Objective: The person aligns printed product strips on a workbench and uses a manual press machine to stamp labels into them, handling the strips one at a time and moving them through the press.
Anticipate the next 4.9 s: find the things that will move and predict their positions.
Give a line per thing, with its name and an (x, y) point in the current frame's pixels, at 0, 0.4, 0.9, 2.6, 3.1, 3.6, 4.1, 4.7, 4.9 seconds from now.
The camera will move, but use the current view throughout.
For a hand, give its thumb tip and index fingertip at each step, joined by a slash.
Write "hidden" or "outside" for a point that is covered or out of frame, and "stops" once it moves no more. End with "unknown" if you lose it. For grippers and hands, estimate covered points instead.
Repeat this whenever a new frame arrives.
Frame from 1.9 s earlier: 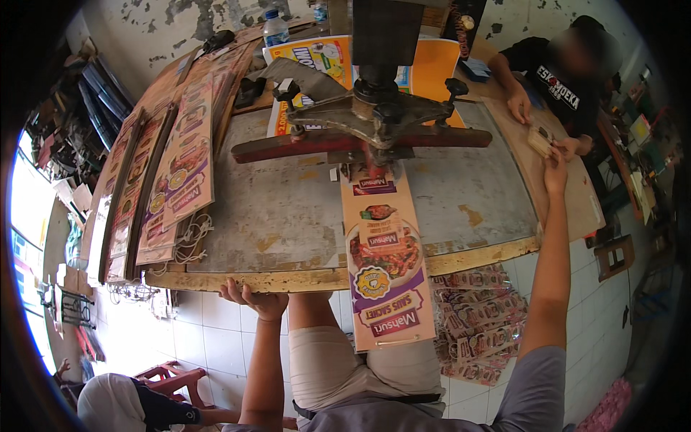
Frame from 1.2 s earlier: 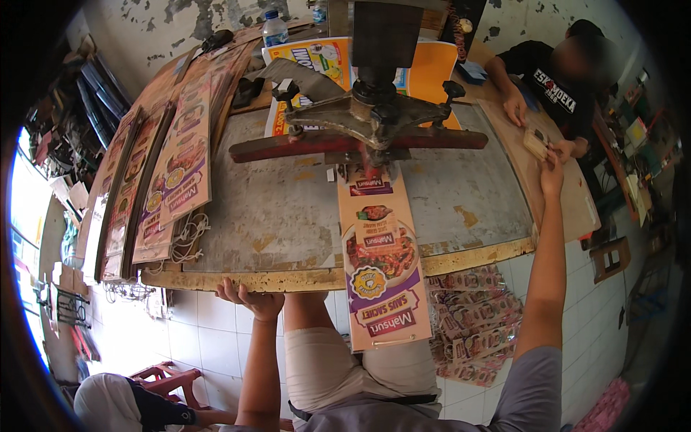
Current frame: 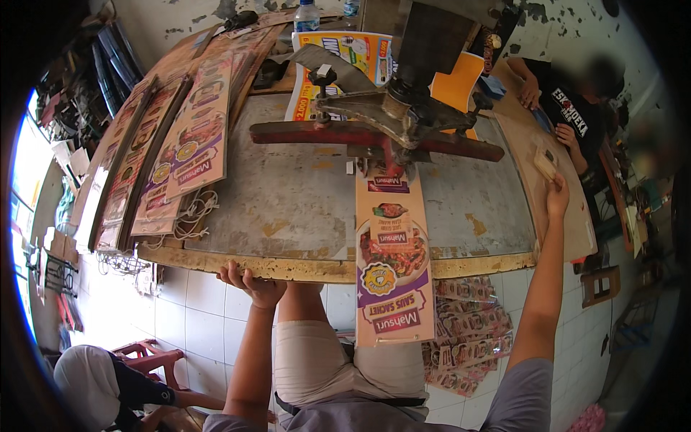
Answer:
pink Mahsuri printed strip: (392, 239) (392, 239) (392, 239) (391, 238) (390, 238) (389, 223) (392, 224) (390, 236) (391, 234)
left hand: (277, 267)/(244, 268) (278, 266)/(246, 264) (275, 264)/(242, 259) (372, 294)/(371, 253) (371, 299)/(368, 253) (357, 257)/(359, 223) (321, 101)/(324, 106) (333, 95)/(340, 95) (340, 87)/(349, 84)
right hand: (550, 180)/(555, 172) (550, 182)/(555, 174) (501, 236)/(502, 218) (412, 282)/(418, 238) (410, 281)/(417, 236) (410, 262)/(417, 217) (408, 270)/(416, 224) (407, 279)/(416, 232) (407, 276)/(418, 230)

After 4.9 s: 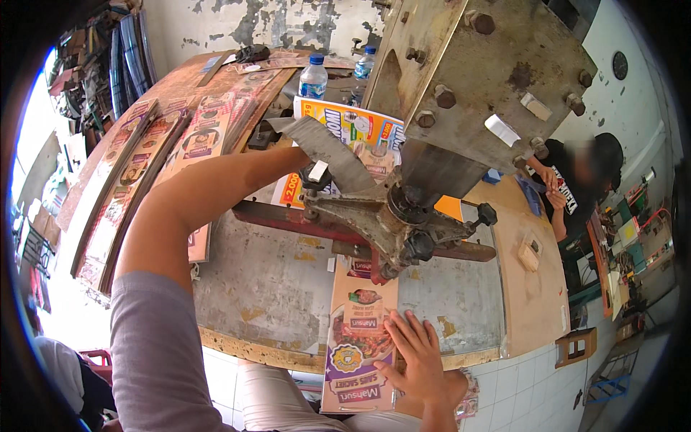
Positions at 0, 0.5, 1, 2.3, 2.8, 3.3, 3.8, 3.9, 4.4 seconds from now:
pink Mahsuri printed strip: (364, 322) (374, 304) (373, 294) (372, 281) (363, 271) (365, 262) (366, 274) stops
left hand: (336, 159)/(346, 155) (359, 148)/(366, 133) (364, 138)/(371, 121) (365, 138)/(368, 125) (289, 172)/(301, 159) (305, 312)/(303, 274) (337, 330)/(334, 288) stops

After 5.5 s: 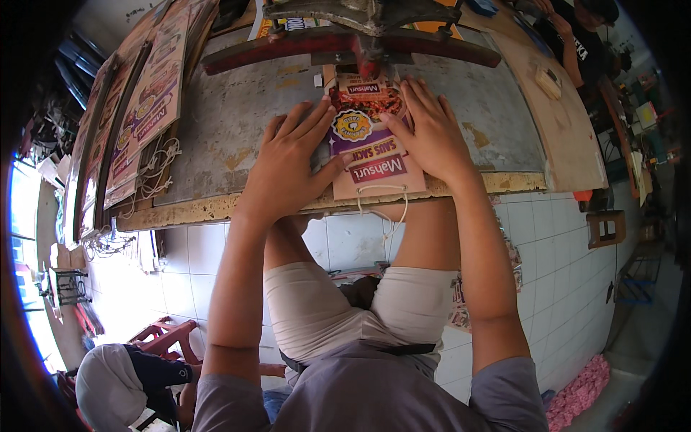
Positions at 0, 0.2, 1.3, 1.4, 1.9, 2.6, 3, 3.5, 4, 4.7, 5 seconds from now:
small wooden stamp block: (548, 82) (548, 82) (548, 82) (548, 82) (548, 82) (548, 82) (548, 82) (548, 82) (544, 83) (544, 96) (516, 124)
left hand: (342, 158)/(330, 108) (345, 156)/(330, 106) (342, 157)/(329, 106) (341, 158)/(328, 107) (342, 160)/(328, 108) (346, 162)/(328, 107) (344, 161)/(327, 107) (409, 222)/(411, 171) (401, 206)/(410, 171) (400, 203)/(412, 166) (401, 199)/(412, 163)

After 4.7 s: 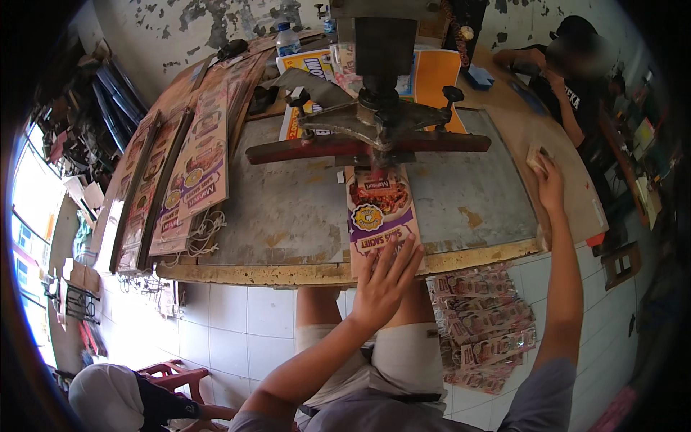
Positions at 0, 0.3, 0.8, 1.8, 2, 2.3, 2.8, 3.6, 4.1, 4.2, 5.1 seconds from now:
pink Mahsuri printed strip: (379, 195) (378, 196) (379, 179) (370, 217) (368, 219) (371, 218) stops
small wooden stamp block: (537, 161) (499, 205) (382, 227) (376, 196) stops
right hand: (537, 166)/(540, 152) (509, 241)/(514, 209) (393, 262)/(381, 233) (379, 217)/(373, 191) (385, 219)/(382, 195) (389, 215)/(387, 195) unknown

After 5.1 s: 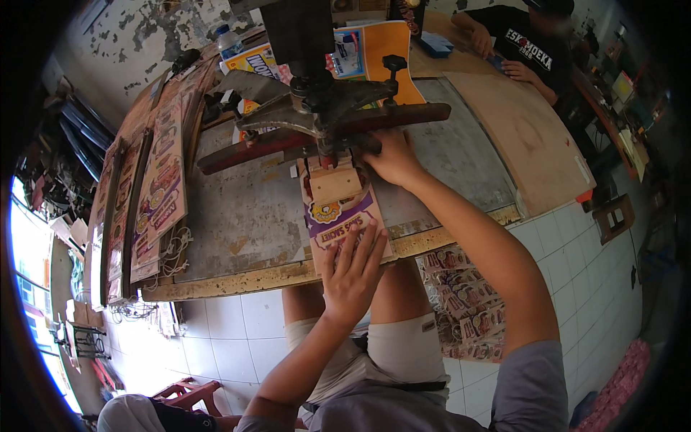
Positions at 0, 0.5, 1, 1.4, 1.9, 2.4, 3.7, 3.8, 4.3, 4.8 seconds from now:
left hand: (384, 264)/(381, 232) (385, 263)/(382, 232) (384, 263)/(381, 232) (384, 263)/(381, 232) (385, 263)/(383, 231) (386, 263)/(382, 231) (385, 265)/(389, 230) (385, 265)/(390, 230) (387, 265)/(392, 229) (386, 277)/(390, 247)
right hand: (359, 153)/(364, 131) (359, 151)/(363, 131) (357, 150)/(361, 132) (357, 148)/(363, 133) (358, 147)/(363, 132) (357, 145)/(359, 124) (354, 200)/(346, 185) (354, 199)/(346, 185) (357, 196)/(348, 181) (359, 200)/(352, 179)

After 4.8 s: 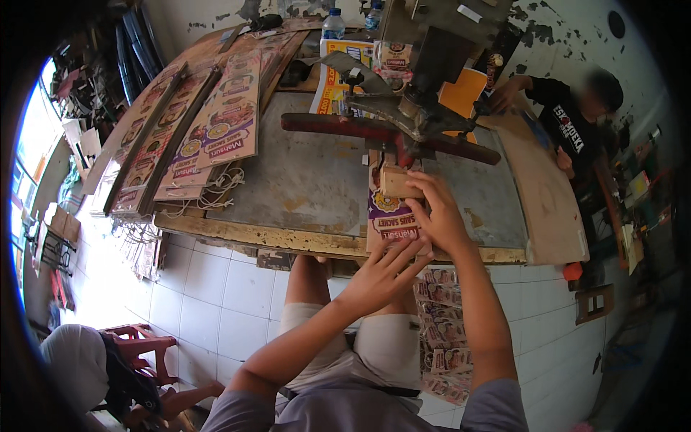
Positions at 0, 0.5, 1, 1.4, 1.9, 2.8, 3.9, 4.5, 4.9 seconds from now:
pink Mahsuri printed strip: (390, 201) (395, 185) stops
small wooden stamp block: (399, 183) (506, 201) (539, 175) stops
left hand: (408, 277)/(422, 250) (266, 264)/(237, 239) (267, 250)/(229, 238) (270, 250)/(227, 242) (266, 248)/(227, 239) (265, 247)/(233, 237) stops
right hand: (409, 204)/(411, 184) (513, 227)/(514, 211) (539, 184)/(540, 173) (542, 188)/(544, 174) (541, 191)/(543, 174) (531, 191)/(543, 179) (517, 241)/(515, 227) (502, 265)/(507, 246) (503, 265)/(508, 247)

